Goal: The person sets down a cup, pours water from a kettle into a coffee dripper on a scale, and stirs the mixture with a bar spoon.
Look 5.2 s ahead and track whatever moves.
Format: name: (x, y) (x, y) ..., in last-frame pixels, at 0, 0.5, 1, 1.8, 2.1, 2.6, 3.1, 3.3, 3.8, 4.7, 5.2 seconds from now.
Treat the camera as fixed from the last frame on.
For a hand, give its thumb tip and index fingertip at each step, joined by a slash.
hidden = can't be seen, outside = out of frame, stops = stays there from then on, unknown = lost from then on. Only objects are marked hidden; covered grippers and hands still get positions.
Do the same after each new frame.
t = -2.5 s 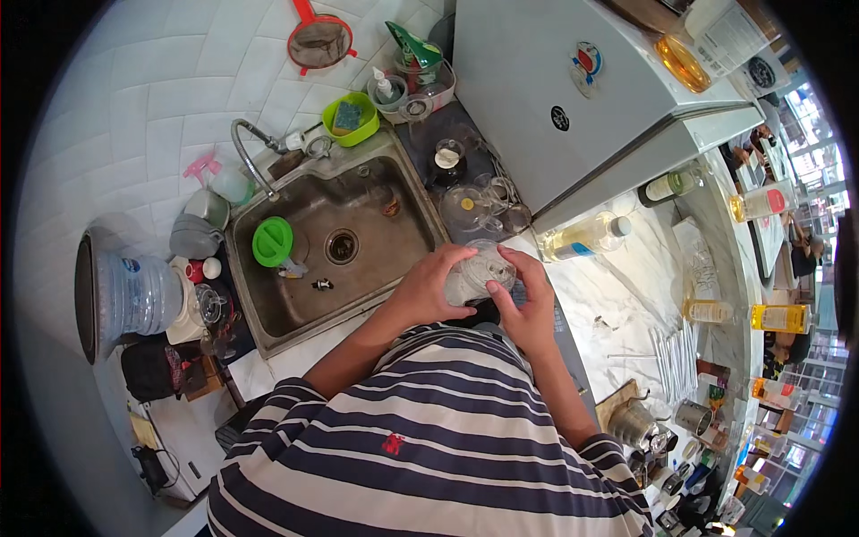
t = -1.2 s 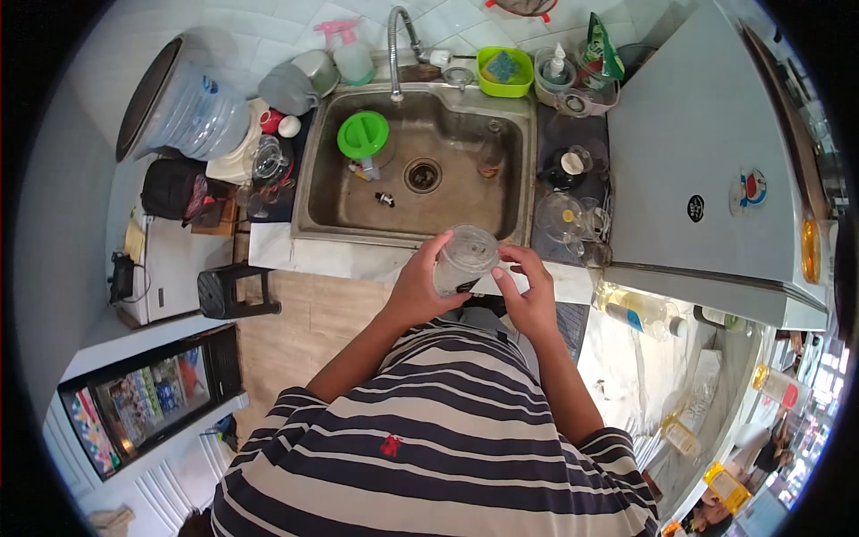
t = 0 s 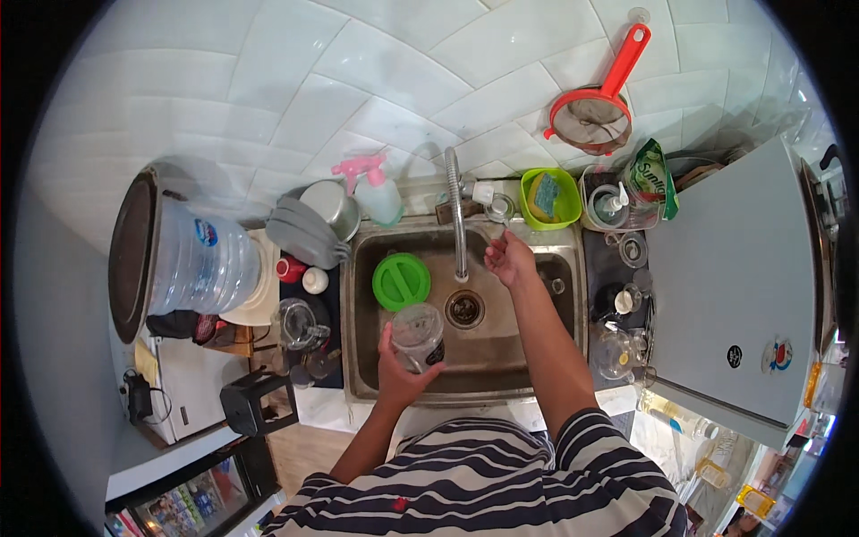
clear plastic cup: (417, 336) (419, 331) (427, 352) (550, 463) (588, 495) (615, 516) outside outside outside outside outside
round metal dripper lid: (499, 208) (500, 207) (498, 250) (594, 444) (620, 482) outside outside outside outside outside outside
left hand: (441, 362)/(386, 319) (437, 363)/(390, 316) (442, 375)/(396, 324) (531, 454)/(524, 413) (561, 483)/(575, 446) (579, 505)/(619, 477) outside/(613, 524) outside outside outside outside
right hand: (505, 225)/(499, 232) (507, 218)/(502, 223) (511, 261)/(505, 265) (594, 439)/(587, 437) (612, 478)/(605, 476) outside/(599, 534) outside outside outside outside outside

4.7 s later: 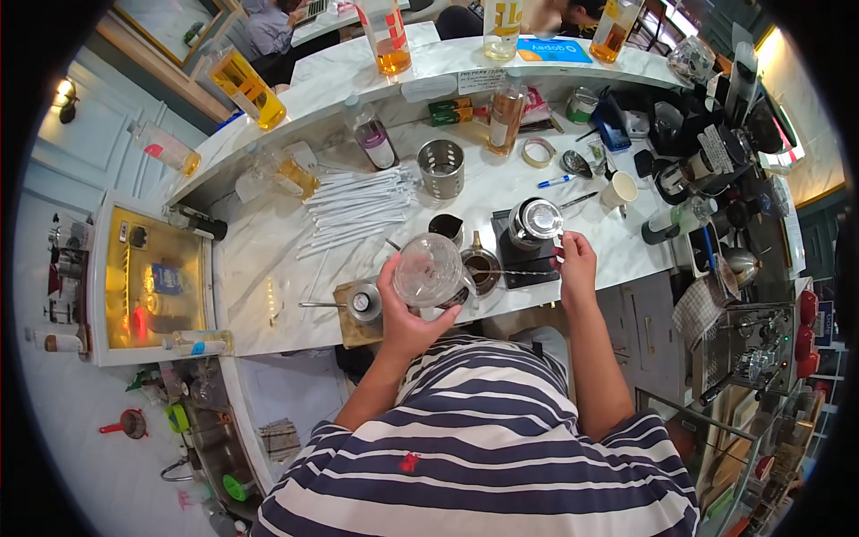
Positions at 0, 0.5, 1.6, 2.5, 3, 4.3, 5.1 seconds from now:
clear plastic cup: (429, 271) (441, 247) (496, 169) (490, 177) stops
long twisted bar spoon: (518, 273) (518, 273) (518, 273) (518, 273) (518, 273) (596, 264) (642, 230)
left hand: (456, 306)/(397, 252) (455, 277)/(409, 224) (497, 196)/(482, 148) (492, 196)/(475, 162) (492, 201)/(468, 168) (479, 243)/(460, 235) (524, 241)/(548, 201)
right hand: (564, 231)/(557, 232) (549, 230)/(545, 236) (572, 235)/(568, 233) (610, 249)/(607, 244) (607, 256)/(604, 253) (663, 276)/(647, 271) (693, 239)/(677, 233)

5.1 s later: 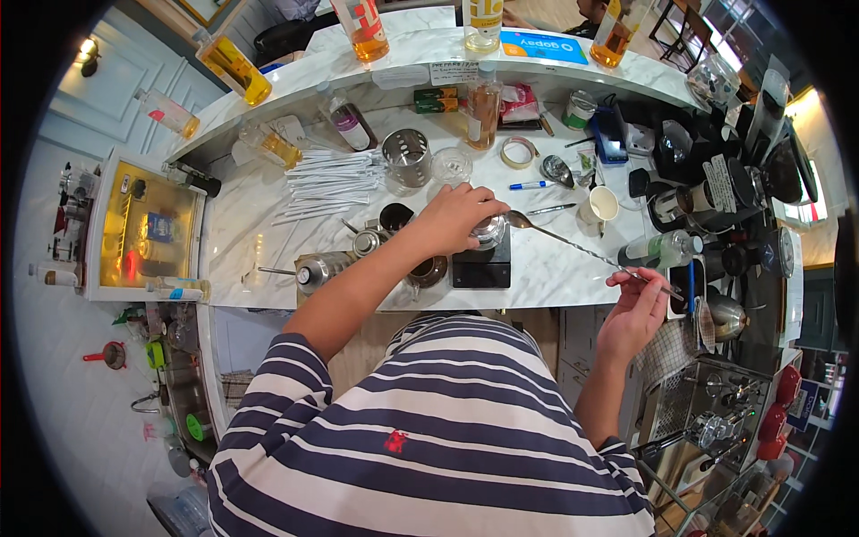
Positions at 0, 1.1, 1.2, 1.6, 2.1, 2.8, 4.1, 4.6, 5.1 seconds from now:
round metal dripper lid: (487, 223) (423, 274) (424, 276) (418, 283) (420, 279) (421, 278) (432, 240) (435, 243) (427, 241)
long twisted bar spoon: (593, 255) (523, 236) (521, 239) (526, 236) (525, 237) (521, 234) (520, 234) (510, 230) (512, 232)
left hand: (472, 241)/(505, 204) (438, 291)/(410, 253) (440, 293)/(411, 255) (434, 300)/(406, 264) (436, 295)/(410, 259) (437, 293)/(413, 259) (446, 258)/(426, 214) (446, 261)/(425, 209) (438, 260)/(422, 212)
right hand: (657, 278)/(639, 267) (559, 247)/(545, 241) (554, 251)/(542, 246) (562, 242)/(550, 237) (554, 246)/(543, 239) (554, 245)/(544, 238) (551, 250)/(543, 244) (551, 258)/(540, 250) (556, 261)/(545, 254)

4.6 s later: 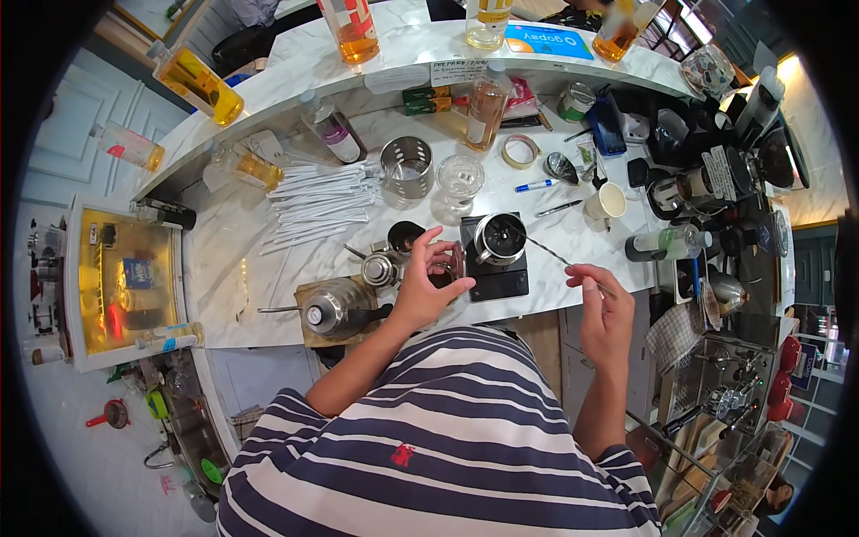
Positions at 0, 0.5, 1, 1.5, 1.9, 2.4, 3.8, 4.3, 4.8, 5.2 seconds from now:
round metal dripper lid: (455, 262) (446, 261) (437, 261) stops
left hand: (470, 281)/(438, 226) (461, 281)/(435, 230) (451, 280)/(430, 237) (449, 278)/(431, 237) unknown

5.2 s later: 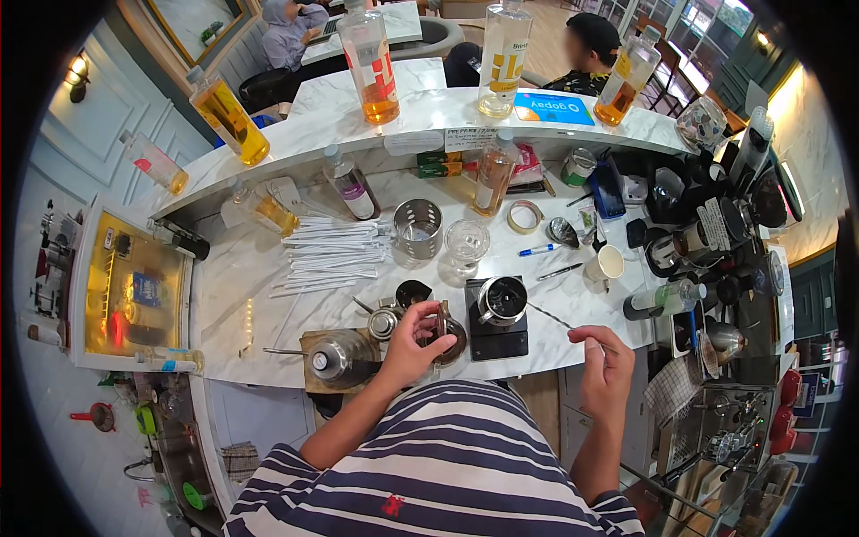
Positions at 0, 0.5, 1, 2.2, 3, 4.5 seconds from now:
round metal dripper lid: (442, 321) (439, 322) (468, 355) (552, 317) (559, 320) (550, 323)
long twisted bar spoon: (556, 320) (575, 321) (577, 317) (588, 324) (583, 324) (584, 330)
left hand: (451, 338)/(437, 303) (448, 336)/(434, 301) (454, 351)/(464, 337) (538, 299)/(548, 310) (562, 337)/(535, 324) (363, 382)/(373, 374)
right hand: (588, 338)/(574, 333) (617, 344)/(600, 338) (652, 331)/(639, 328) (624, 324)/(616, 326) (614, 325)/(607, 326) (426, 361)/(423, 360)

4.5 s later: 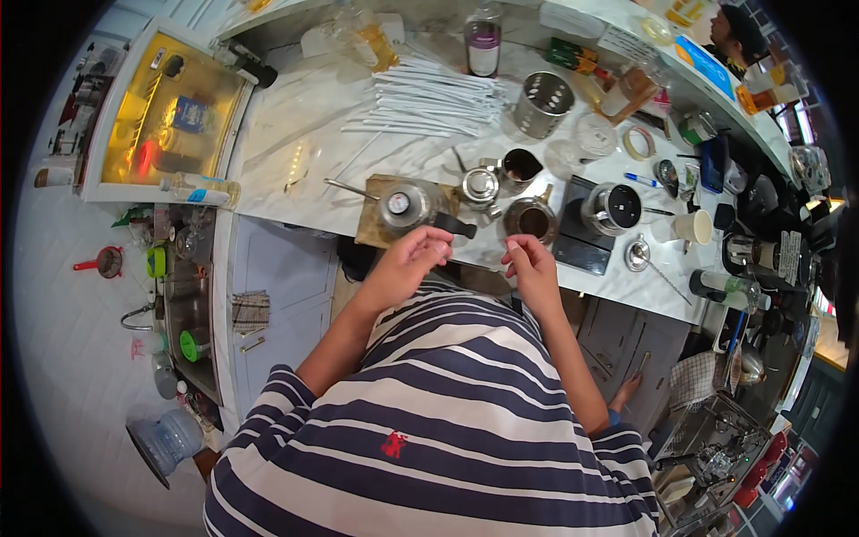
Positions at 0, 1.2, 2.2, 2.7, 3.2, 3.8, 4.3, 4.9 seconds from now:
steel gooseneck kettle: (408, 209) (409, 214) (375, 181) (378, 188) (388, 186) (384, 194) (386, 186) (395, 189)
left hand: (439, 242)/(450, 236) (336, 183)/(356, 183) (333, 189)/(343, 157) (341, 190)/(352, 166) (349, 188)/(355, 164) (351, 200)/(356, 173) (352, 192)/(357, 166) (360, 192)/(366, 166)
right hand: (509, 241)/(503, 239) (447, 209)/(459, 223) (427, 149)/(440, 184) (428, 154)/(441, 190) (438, 154)/(445, 183) (432, 162)/(441, 190) (437, 160)/(444, 188) (444, 162)/(454, 193)

